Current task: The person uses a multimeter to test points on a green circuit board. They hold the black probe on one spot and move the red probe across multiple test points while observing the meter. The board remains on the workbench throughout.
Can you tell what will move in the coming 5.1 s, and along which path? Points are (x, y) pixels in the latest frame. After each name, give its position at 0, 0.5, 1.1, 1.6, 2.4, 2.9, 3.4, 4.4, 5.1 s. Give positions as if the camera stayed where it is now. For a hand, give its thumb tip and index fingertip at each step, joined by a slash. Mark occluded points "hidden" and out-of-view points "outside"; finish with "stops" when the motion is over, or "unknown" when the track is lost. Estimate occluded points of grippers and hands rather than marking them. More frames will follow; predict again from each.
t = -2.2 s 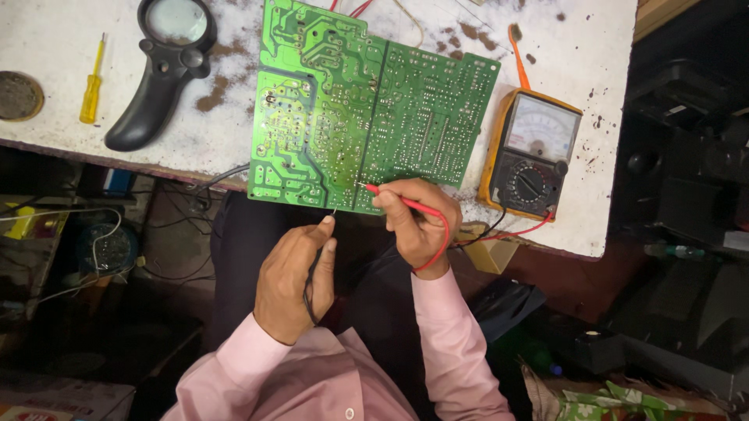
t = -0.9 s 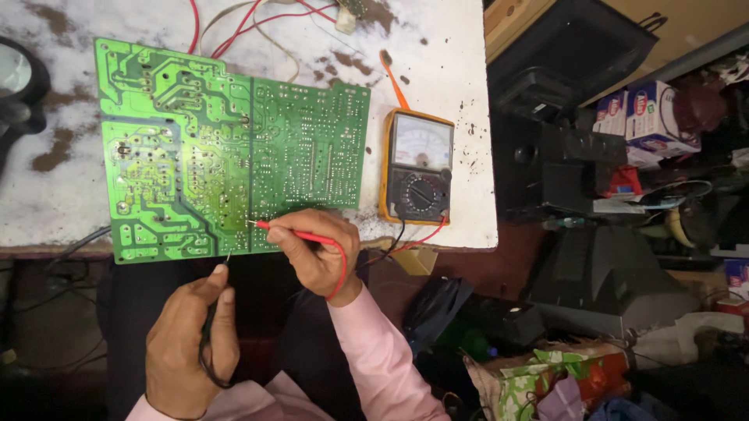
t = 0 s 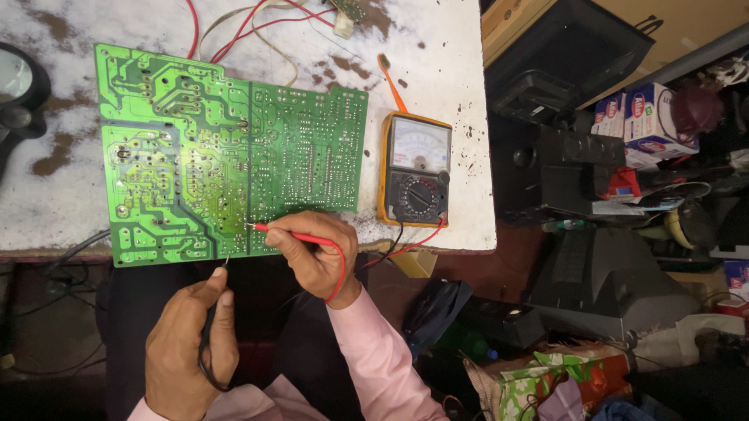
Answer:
red multimeter probe: (290, 234) (294, 230) (298, 234) (295, 234) (291, 237) (294, 235) (293, 236) (323, 220) (318, 235)
right hand: (273, 230)/(274, 226) (281, 225)/(278, 223) (281, 228)/(279, 227) (278, 230)/(277, 228) (274, 232)/(275, 231) (280, 231)/(276, 229) (275, 230)/(274, 228) (321, 214)/(312, 210) (310, 224)/(311, 220)

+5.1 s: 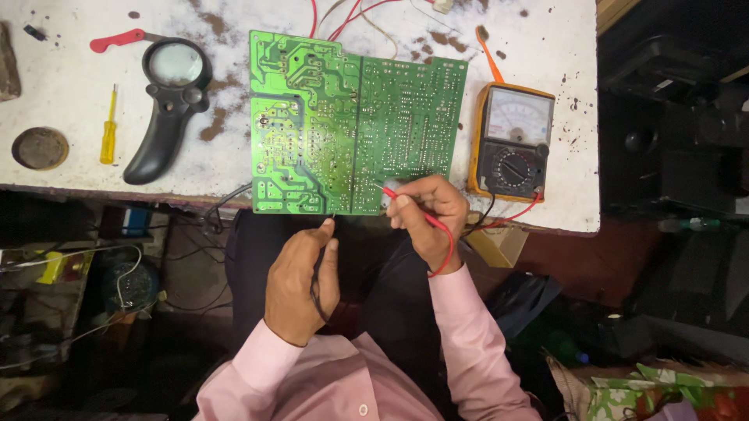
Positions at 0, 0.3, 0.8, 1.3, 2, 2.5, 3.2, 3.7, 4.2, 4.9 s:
red multimeter probe: (411, 207) (409, 207) (401, 217) (401, 218) (400, 218) (405, 208) (399, 207) (404, 204) (399, 205) (394, 209)
left hand: (331, 241)/(332, 227) (330, 241)/(330, 227) (328, 244)/(329, 229) (330, 246)/(330, 230) (331, 247)/(329, 230) (326, 249)/(327, 234) (322, 252)/(322, 238) stops
right hand: (403, 197)/(404, 193) (397, 201)/(402, 196) (391, 212)/(397, 209) (393, 211)/(398, 209) (392, 212)/(397, 212) (396, 201)/(405, 198) (391, 203)/(399, 199) (397, 204)/(407, 191) (392, 204)/(401, 198) (387, 204)/(397, 202)

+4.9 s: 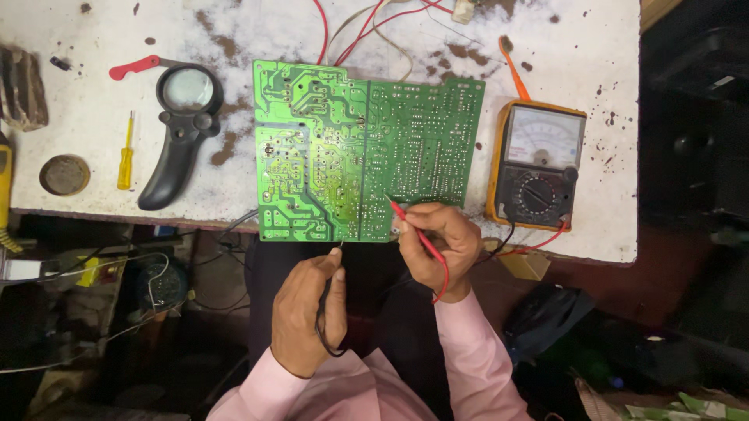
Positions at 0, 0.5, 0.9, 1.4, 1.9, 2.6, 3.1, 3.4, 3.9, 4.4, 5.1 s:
red multimeter probe: (412, 227) (406, 229) (402, 226) (404, 228) (405, 226) (434, 200) (434, 211) (434, 224) (417, 211) (407, 193) (402, 220)
right hand: (405, 222)/(415, 220) (397, 221)/(406, 220) (394, 219)/(402, 217) (395, 219)/(402, 219) (396, 218)/(402, 217) (428, 202)/(433, 194) (429, 211)/(429, 195) (427, 222)/(429, 211) (410, 207)/(411, 195) (398, 191)/(398, 177) (395, 218)/(393, 207)

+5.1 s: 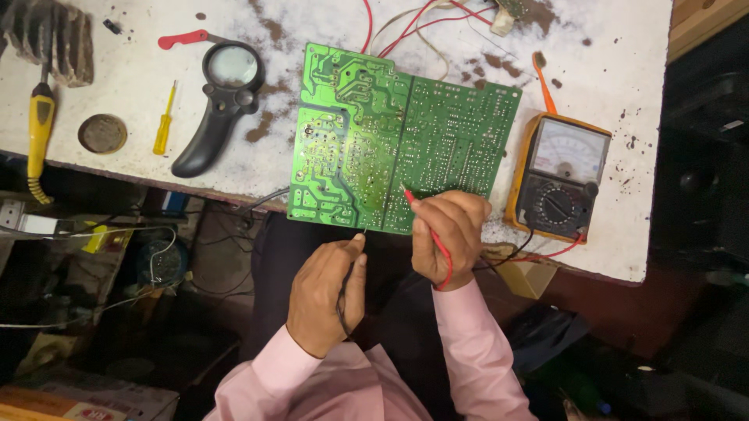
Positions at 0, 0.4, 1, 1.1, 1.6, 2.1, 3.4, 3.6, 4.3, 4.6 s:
right hand: (417, 215)/(417, 203) (422, 210)/(422, 200) (406, 205)/(406, 193) stops

